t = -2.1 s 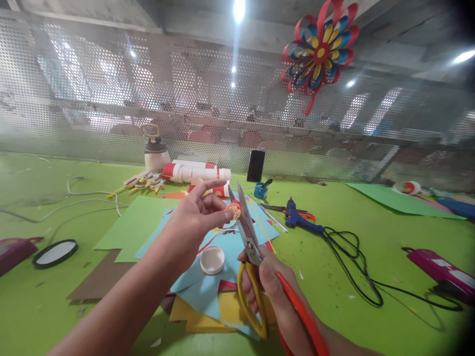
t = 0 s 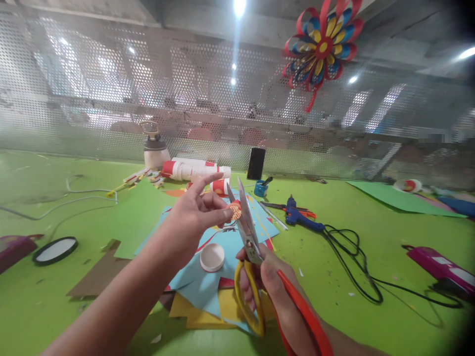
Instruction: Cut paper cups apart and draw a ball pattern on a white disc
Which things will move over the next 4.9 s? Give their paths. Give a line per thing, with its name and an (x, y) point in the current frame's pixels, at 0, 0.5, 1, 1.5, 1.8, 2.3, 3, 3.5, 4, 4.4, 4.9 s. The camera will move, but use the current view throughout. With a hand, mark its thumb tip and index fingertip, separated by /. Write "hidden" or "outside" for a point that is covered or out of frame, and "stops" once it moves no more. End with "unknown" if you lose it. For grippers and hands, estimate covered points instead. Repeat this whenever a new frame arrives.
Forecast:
left hand: (240, 211)/(226, 176) (238, 212)/(224, 176) (234, 213)/(225, 175) (231, 215)/(224, 177) (236, 210)/(229, 182) (244, 205)/(242, 214) (244, 210)/(236, 219) stops

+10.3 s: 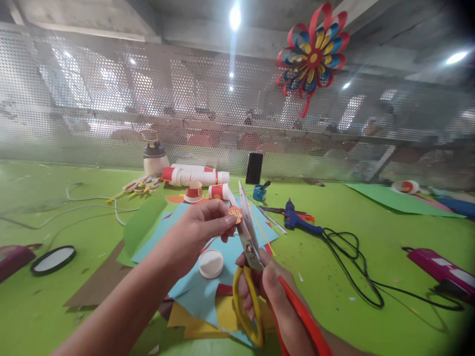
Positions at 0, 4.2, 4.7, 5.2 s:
left hand: (242, 219)/(232, 227) (232, 213)/(223, 221) stops

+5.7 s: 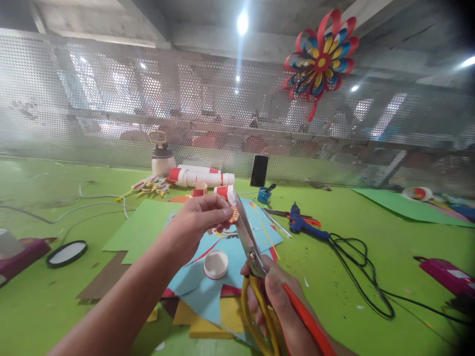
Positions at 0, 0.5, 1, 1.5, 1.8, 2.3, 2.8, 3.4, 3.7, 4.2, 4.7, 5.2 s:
left hand: (238, 211)/(227, 219) (238, 211)/(227, 217) (240, 210)/(229, 217) (242, 210)/(236, 214) (242, 213)/(235, 217) (241, 217)/(233, 221) (241, 216)/(233, 222) (239, 216)/(232, 223) (239, 216)/(230, 222) (239, 216)/(230, 221) (238, 214)/(228, 220) (237, 214)/(226, 217)
right hand: (268, 271)/(243, 284) (269, 271)/(243, 282) (266, 266)/(245, 278) (267, 263)/(246, 269) (267, 265)/(244, 269) (267, 266)/(243, 270) (269, 271)/(242, 272) (270, 268)/(242, 274) (270, 271)/(243, 279) stops

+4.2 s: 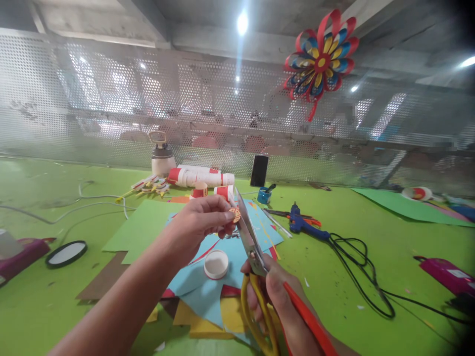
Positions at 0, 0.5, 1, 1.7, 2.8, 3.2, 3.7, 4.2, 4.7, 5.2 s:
right hand: (270, 271)/(243, 283) (269, 270)/(242, 281) (267, 272)/(241, 281) (265, 270)/(242, 281) (262, 268)/(243, 282) (263, 268)/(242, 280) (264, 269)/(245, 279) (263, 266)/(243, 273) (263, 267)/(244, 276) (265, 269)/(243, 279)

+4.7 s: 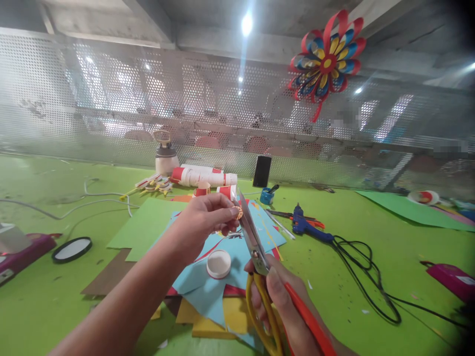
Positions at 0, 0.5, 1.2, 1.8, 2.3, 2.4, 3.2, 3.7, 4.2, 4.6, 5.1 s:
large scissors with red and yellow handles: (260, 264) (260, 265) (260, 266) (260, 266) (259, 267) (259, 268) (258, 268) (260, 256) (267, 243) (279, 253) (281, 260)
small red and yellow paper cup cutout: (238, 213) (238, 213) (237, 215) (237, 217) (237, 217) (237, 217) (235, 218) (236, 214) (231, 222) (238, 232) (247, 235)
left hand: (246, 211)/(233, 217) (245, 212)/(234, 217) (243, 213)/(232, 218) (246, 217)/(231, 222) (244, 218)/(230, 224) (243, 218)/(230, 224) (242, 215)/(231, 221) (242, 217)/(233, 219) (240, 216)/(235, 219) (245, 227)/(244, 228) (247, 237)/(255, 234)

